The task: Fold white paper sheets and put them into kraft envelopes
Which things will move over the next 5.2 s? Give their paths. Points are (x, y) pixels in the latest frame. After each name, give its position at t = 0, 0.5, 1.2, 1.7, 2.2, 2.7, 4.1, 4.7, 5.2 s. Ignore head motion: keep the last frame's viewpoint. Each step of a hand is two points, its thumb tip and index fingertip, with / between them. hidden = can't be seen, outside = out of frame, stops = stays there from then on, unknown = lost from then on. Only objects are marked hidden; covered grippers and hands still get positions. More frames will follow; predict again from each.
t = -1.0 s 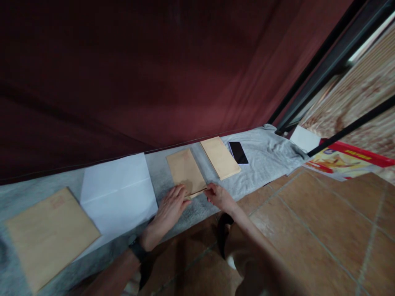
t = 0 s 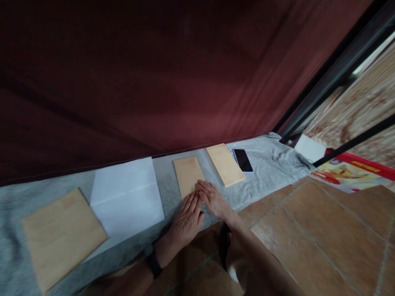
small kraft envelope: (189, 178) (188, 180) (187, 179) (188, 179) (188, 180) (189, 178) (188, 181) (193, 179) (183, 165)
left hand: (199, 213)/(202, 197) (203, 220)/(203, 200) (207, 223)/(204, 201) (207, 223)/(205, 200) (206, 220)/(204, 200) (194, 210)/(198, 197) (194, 179)/(197, 170) (192, 198)/(193, 185) (185, 183)/(187, 178)
right hand: (200, 194)/(194, 187) (195, 184)/(193, 174) (179, 180)/(177, 171) (183, 176)/(183, 168) (189, 177)/(191, 169) (190, 195)/(190, 184) (197, 194)/(199, 182) (207, 192)/(207, 188) (203, 189)/(200, 189)

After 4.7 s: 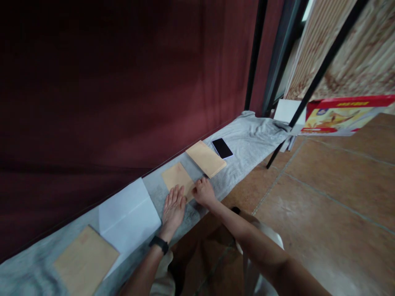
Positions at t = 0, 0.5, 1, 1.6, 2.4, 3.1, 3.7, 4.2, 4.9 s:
small kraft envelope: (179, 183) (158, 176) (174, 183) (175, 188) (178, 192) stops
left hand: (183, 200)/(182, 188) (166, 190)/(170, 185) (176, 202)/(176, 198) unknown
right hand: (195, 190)/(195, 186) (183, 190)/(182, 190) (180, 203)/(179, 202) (190, 197)/(187, 192) (195, 191)/(190, 188) (197, 184)/(193, 185) (193, 198)/(188, 197) (194, 202)/(187, 194) (195, 193)/(189, 188)

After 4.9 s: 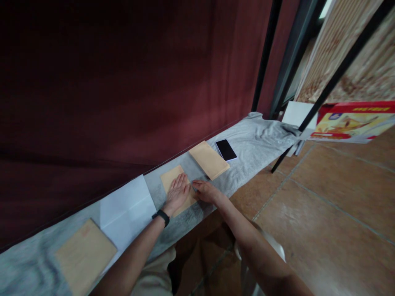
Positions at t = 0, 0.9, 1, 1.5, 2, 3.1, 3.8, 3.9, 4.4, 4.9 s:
small kraft envelope: (178, 191) (179, 190) (179, 189) (177, 187) (170, 176) (182, 185) (182, 190) (182, 189) (182, 187) (183, 184)
left hand: (188, 186)/(187, 176) (196, 217)/(194, 201) (194, 215)/(193, 201) (186, 205)/(189, 198) (174, 192)/(177, 193) (188, 203)/(186, 191) (187, 172)/(187, 164) (188, 172)/(188, 165) (190, 189)/(194, 180) (187, 204)/(190, 192)
right hand: (196, 194)/(190, 188) (199, 190)/(192, 188) (198, 189)/(194, 188) (194, 190)/(194, 193) (192, 184)/(191, 188) (196, 193)/(194, 191) (195, 199)/(192, 201) (195, 199)/(192, 201) (195, 197)/(194, 198) (196, 193)/(194, 195)

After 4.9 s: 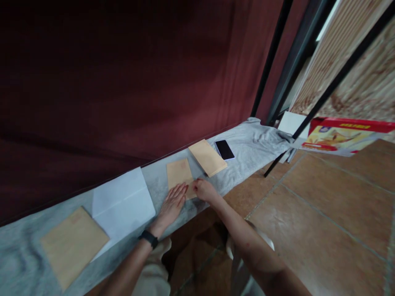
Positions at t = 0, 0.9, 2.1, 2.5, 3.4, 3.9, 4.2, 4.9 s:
small kraft envelope: (181, 179) (179, 180) (179, 181) (177, 176) (174, 176) (179, 167) (180, 168) (182, 175)
left hand: (184, 198)/(187, 187) (180, 190)/(182, 178) (177, 199)/(171, 184) (177, 191)/(164, 177) (168, 181)/(169, 178) (183, 190)/(181, 185) (177, 189)/(170, 176) (178, 191)/(173, 178)
right hand: (193, 189)/(191, 190) (185, 199)/(186, 186) (191, 193)/(187, 185) (184, 197)/(181, 183) unknown

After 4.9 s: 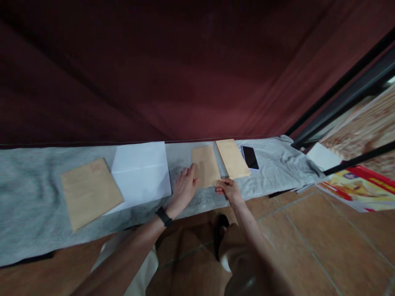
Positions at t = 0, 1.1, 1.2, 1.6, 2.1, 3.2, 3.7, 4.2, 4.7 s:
small kraft envelope: (206, 166) (205, 167) (205, 167) (206, 167) (206, 167) (222, 155) (228, 157) stops
left hand: (198, 180)/(196, 166) (217, 211)/(214, 188) (216, 212)/(212, 188) (214, 213)/(205, 187) (212, 212)/(204, 187) (211, 182)/(206, 171) (226, 173)/(222, 168) (230, 171)/(225, 165) (229, 173)/(224, 165)
right hand: (215, 180)/(218, 183) (216, 183)/(212, 180) (217, 184)/(213, 179) (217, 184)/(214, 179) (218, 184)/(217, 179) (239, 170)/(242, 169) (247, 167)/(248, 166) (246, 170)/(246, 166) (245, 171)/(245, 166)

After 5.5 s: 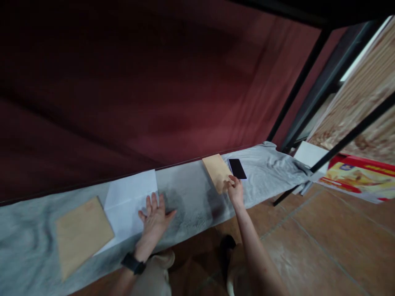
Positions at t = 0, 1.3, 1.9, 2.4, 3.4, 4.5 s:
creased white paper sheet: (131, 206) (175, 210) (181, 204) (183, 202) (181, 201) (179, 202)
left hand: (172, 211)/(163, 197) (199, 226)/(202, 216) (167, 196)/(162, 188) (166, 195)/(162, 183) (181, 195)/(178, 186) (164, 197)/(165, 187)
right hand: (229, 183)/(228, 177) (196, 201)/(194, 196) (204, 200)/(197, 196) (207, 193)/(204, 187) (192, 196)/(192, 187) (185, 195)/(186, 185)

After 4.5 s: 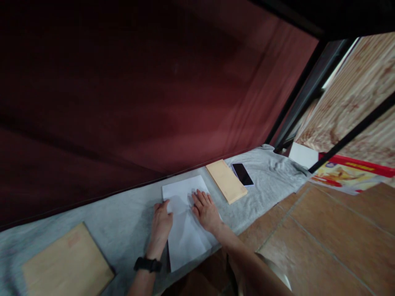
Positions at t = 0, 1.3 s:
left hand: (169, 213)/(169, 201) (194, 214)/(192, 201)

